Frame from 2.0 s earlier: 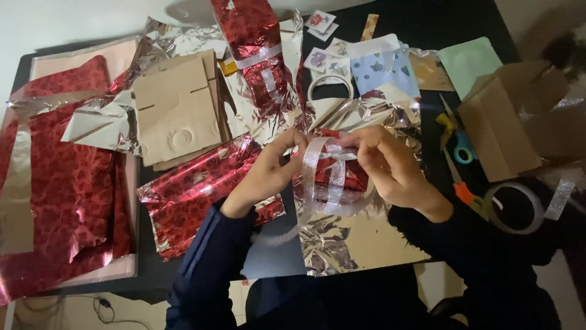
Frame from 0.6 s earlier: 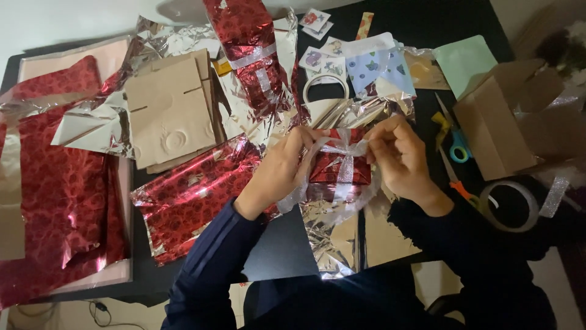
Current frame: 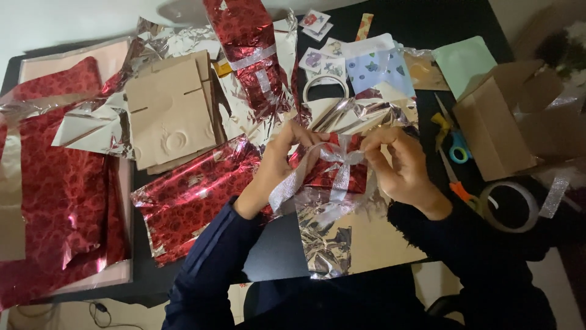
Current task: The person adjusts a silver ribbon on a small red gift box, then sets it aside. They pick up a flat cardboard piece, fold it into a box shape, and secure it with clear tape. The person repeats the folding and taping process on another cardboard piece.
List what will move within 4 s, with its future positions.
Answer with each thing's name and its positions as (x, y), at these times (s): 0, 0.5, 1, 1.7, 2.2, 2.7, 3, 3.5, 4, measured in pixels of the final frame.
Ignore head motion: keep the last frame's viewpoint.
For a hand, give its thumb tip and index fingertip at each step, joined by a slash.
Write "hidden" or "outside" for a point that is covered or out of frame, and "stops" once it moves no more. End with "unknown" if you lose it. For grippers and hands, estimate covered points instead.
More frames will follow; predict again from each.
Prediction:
small red foil-wrapped gift box: (337, 167) (337, 167) (339, 171) (341, 169) (341, 169) (342, 173) (341, 172) (335, 163) (322, 161)
silver ribbon: (344, 159) (346, 167) (344, 169) (346, 162) (345, 163) (346, 169) (346, 166) (335, 155) (319, 144)
shiny gold-silver foil sheet: (359, 192) (359, 192) (359, 192) (359, 192) (359, 192) (359, 192) (362, 202) (352, 190) (346, 187)
left hand: (321, 148)/(311, 146) (315, 159)/(318, 142) (322, 175)/(318, 148) (333, 165)/(328, 154) (328, 164)/(325, 156) (352, 232)/(314, 141) (335, 203)/(306, 135) (326, 217)/(298, 132) (302, 192)/(291, 125)
right hand: (367, 149)/(365, 149) (358, 151)/(354, 146) (367, 159)/(345, 154) (353, 166)/(359, 159) (355, 168)/(360, 168) (369, 171)/(347, 128) (368, 150)/(346, 126) (346, 197)/(342, 111) (340, 200)/(343, 125)

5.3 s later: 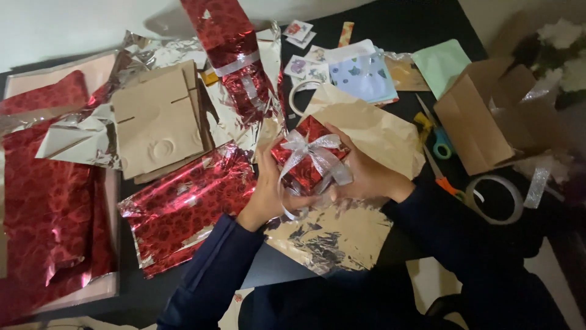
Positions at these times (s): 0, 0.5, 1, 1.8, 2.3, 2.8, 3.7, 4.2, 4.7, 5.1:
small red foil-wrapped gift box: (309, 158) (304, 158) (316, 148) (315, 151) (319, 145) (330, 138) (338, 131) (336, 133) (329, 139) (312, 129)
silver ribbon: (307, 149) (296, 132) (309, 110) (307, 119) (312, 112) (333, 99) (340, 91) (337, 95) (326, 104) (308, 82)
shiny gold-silver foil sheet: (339, 183) (340, 197) (343, 196) (341, 202) (345, 197) (345, 197) (338, 198) (346, 204) (345, 191) (345, 191)
left hand: (322, 202)/(282, 133) (297, 191)/(269, 134) (320, 208)/(276, 127) (300, 207)/(280, 143) (314, 209)/(273, 131) (322, 203)/(274, 136) (320, 200)/(298, 150) (324, 221)/(309, 192) (315, 206)/(292, 148) (300, 172)/(285, 141)
right hand: (328, 205)/(330, 125) (330, 197)/(327, 126) (336, 181)/(337, 122) (333, 183)/(342, 115) (339, 179)/(341, 126) (372, 157)/(348, 129) (353, 171)/(344, 131) (354, 171)/(348, 141) (340, 177)/(343, 141) (323, 181)/(343, 115)

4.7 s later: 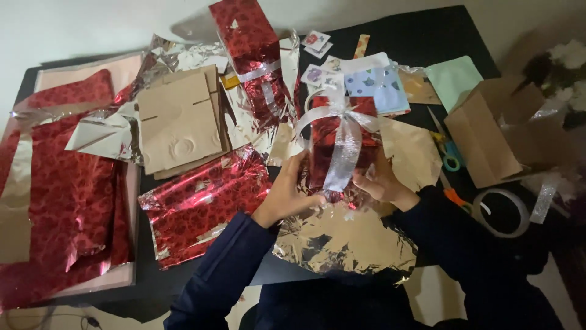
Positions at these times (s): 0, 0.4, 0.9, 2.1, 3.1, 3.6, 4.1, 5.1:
small red foil-wrapped gift box: (343, 145) (327, 133) (357, 43) (354, 60) stops
silver ribbon: (342, 112) (327, 90) (357, 31) (353, 53) (359, 56) stops
flattened cardboard box with ring imprint: (179, 123) (179, 123) (179, 123) (179, 123) (179, 123) (179, 123) (177, 120) (156, 108)
left hand: (328, 208)/(308, 152) (316, 174)/(302, 144) (338, 89)/(325, 53) (345, 88)/(329, 62) (324, 96)/(302, 65) (199, 138)/(170, 125) (178, 152)/(139, 146) (157, 149)/(124, 145)
right hand: (353, 181)/(358, 147) (337, 184)/(359, 123) (384, 80)/(395, 38) (354, 83)/(382, 50) (323, 110)/(335, 76) (210, 165)/(202, 143) (211, 145)/(208, 124) (206, 126)/(192, 116)

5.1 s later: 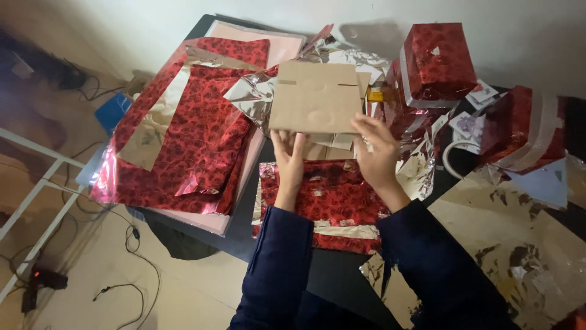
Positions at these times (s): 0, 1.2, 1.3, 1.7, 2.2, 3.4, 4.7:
plain flattened cardboard box: hidden hidden hidden hidden (324, 138) (340, 176) (439, 224)
flattened cardboard box with ring imprint: (316, 98) (320, 103) (320, 103) (321, 103) (323, 103) (323, 122) (323, 122)
left hand: (301, 135)/(273, 117) (320, 142)/(292, 137) (320, 143)/(292, 135) (304, 143)/(284, 130) (289, 137)/(286, 130) (305, 206)/(280, 185) (389, 224)/(335, 184)
right hand: (355, 134)/(351, 121) (349, 137)/(348, 126) (349, 137)/(348, 125) (341, 145)/(347, 123) (348, 140)/(367, 115) (369, 211)/(375, 208) (505, 222)/(520, 200)

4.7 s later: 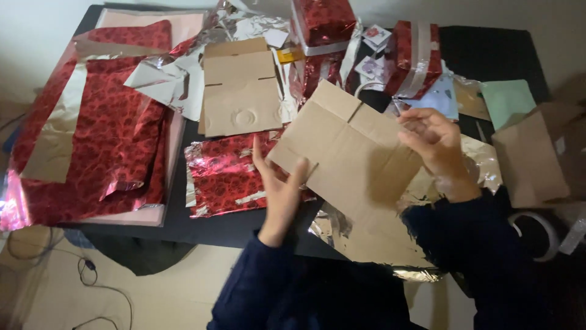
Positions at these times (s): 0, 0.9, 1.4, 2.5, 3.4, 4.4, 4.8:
plain flattened cardboard box: (348, 151) (372, 151) (371, 147) (387, 139) (391, 139) (390, 130) (383, 134)
left hand: (305, 162)/(252, 140) (337, 139)/(333, 124) (342, 140)/(319, 107) (347, 149)/(338, 126) (339, 136)/(344, 117) (343, 143)/(337, 104) (344, 143)/(338, 111)
right hand: (398, 134)/(406, 113) (412, 138)/(426, 118) (404, 139)/(433, 112) (428, 139)/(420, 141) (436, 157)/(427, 136) (418, 153)/(437, 121) (413, 153)/(421, 126)

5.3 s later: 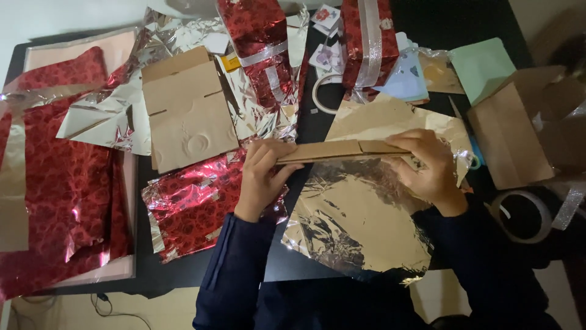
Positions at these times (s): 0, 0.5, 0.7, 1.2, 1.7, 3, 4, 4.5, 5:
plain flattened cardboard box: (344, 152) (346, 167) (347, 177) (345, 176) (374, 174) (352, 175) (340, 152) (349, 170) (353, 182)
left hand: (304, 165)/(295, 150) (294, 167)/(290, 159) (300, 175)/(298, 155) (301, 176)/(300, 169) (326, 204)/(329, 176) (329, 150)/(326, 159) (306, 146)/(311, 147) (298, 155)/(305, 139) (290, 167)/(295, 163)
right hand: (384, 158)/(387, 141) (389, 161)/(397, 151) (394, 160)/(402, 148) (387, 167)/(389, 151) (411, 150)/(423, 154) (354, 141)/(371, 170) (367, 156)/(364, 155) (366, 157)/(370, 158) (378, 172)/(375, 137)

